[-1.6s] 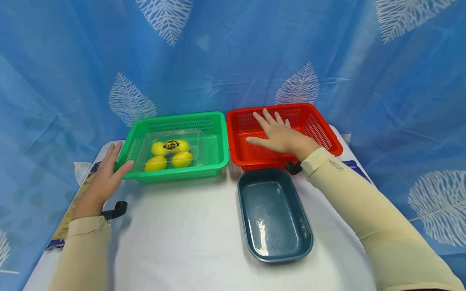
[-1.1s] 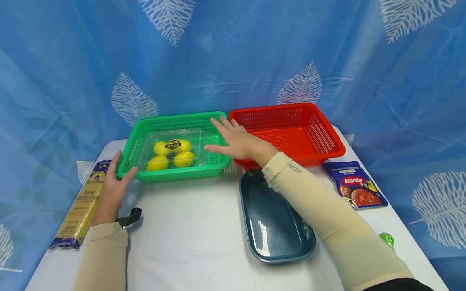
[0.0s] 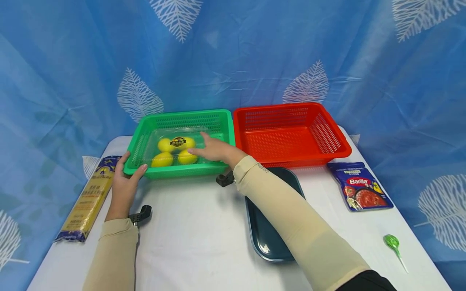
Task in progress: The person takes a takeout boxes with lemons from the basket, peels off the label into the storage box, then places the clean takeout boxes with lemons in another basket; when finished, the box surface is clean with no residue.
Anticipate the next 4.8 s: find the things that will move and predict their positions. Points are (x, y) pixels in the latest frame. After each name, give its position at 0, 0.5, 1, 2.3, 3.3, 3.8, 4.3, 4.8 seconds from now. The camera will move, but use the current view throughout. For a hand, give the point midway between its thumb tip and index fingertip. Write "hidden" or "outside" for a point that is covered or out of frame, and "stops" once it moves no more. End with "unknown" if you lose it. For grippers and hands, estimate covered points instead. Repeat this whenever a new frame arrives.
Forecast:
clear plastic box of lemons: (176, 148) (176, 147) (176, 147) (176, 145) (177, 140) (179, 138) (178, 137) (174, 138)
black and gold label sticker: (178, 141) (178, 142) (178, 142) (179, 137) (179, 132) (182, 129) (181, 127) (177, 128)
right hand: (195, 140) (198, 140) (198, 139) (200, 136) (203, 132) (207, 130) stops

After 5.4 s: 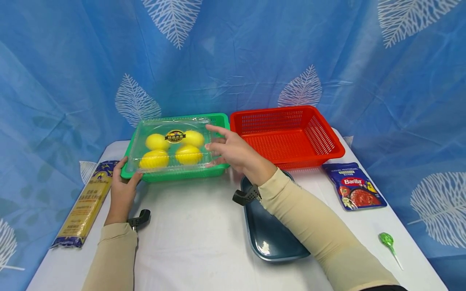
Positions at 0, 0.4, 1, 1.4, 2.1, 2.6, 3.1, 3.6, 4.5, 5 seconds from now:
clear plastic box of lemons: (173, 145) (174, 152) (176, 163) (177, 170) (180, 183) (182, 195) (186, 206) (192, 210) (194, 213) (195, 215)
black and gold label sticker: (175, 137) (176, 143) (176, 153) (178, 160) (180, 171) (181, 183) (186, 194) (191, 200) (192, 205) (192, 207)
right hand: (206, 136) (208, 142) (210, 150) (212, 156) (216, 168) (219, 179) (223, 191) (226, 197) (226, 200) (225, 202)

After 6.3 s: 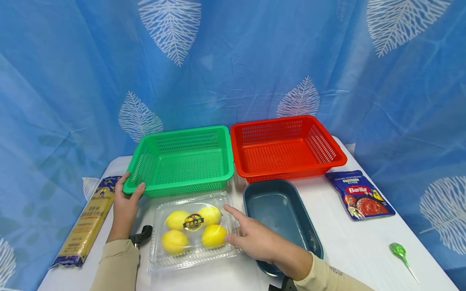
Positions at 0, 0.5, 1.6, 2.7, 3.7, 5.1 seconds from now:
left hand: (135, 178) (135, 178) (132, 187) (163, 224) stops
right hand: (224, 223) (223, 223) (224, 225) (223, 224) (213, 216) (194, 224)

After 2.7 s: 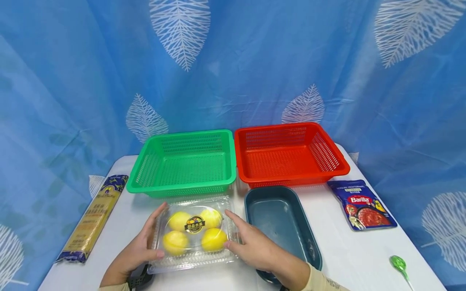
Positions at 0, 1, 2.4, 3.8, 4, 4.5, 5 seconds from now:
black and gold label sticker: (194, 225) (194, 225) (193, 225) (193, 225) (193, 224) (191, 225) (215, 217)
right hand: (224, 228) (215, 221) (196, 227) (195, 222) (195, 222) (195, 221) (219, 213)

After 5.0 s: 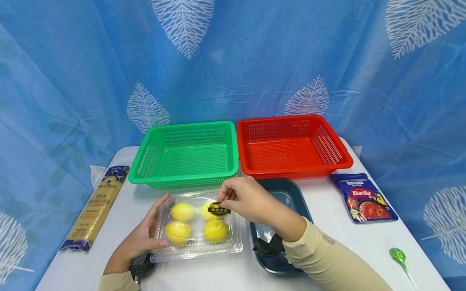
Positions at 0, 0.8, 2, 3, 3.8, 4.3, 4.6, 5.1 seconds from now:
black and gold label sticker: (218, 209) (265, 203) (276, 223) stops
right hand: (222, 205) (271, 198) (279, 218) (280, 203) (315, 169) (317, 167) (321, 164) (321, 165)

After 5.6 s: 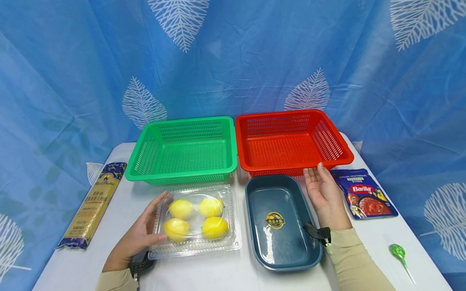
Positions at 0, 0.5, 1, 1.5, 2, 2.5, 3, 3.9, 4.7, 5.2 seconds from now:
clear plastic box of lemons: (195, 220) (195, 216) (193, 213) (192, 212) (191, 213) (192, 213) (194, 208) (207, 184) (228, 154) (240, 140)
left hand: (166, 213) (165, 204) (160, 202) (157, 201) (156, 201) (156, 201) (155, 197) (163, 172) (188, 141) (200, 127)

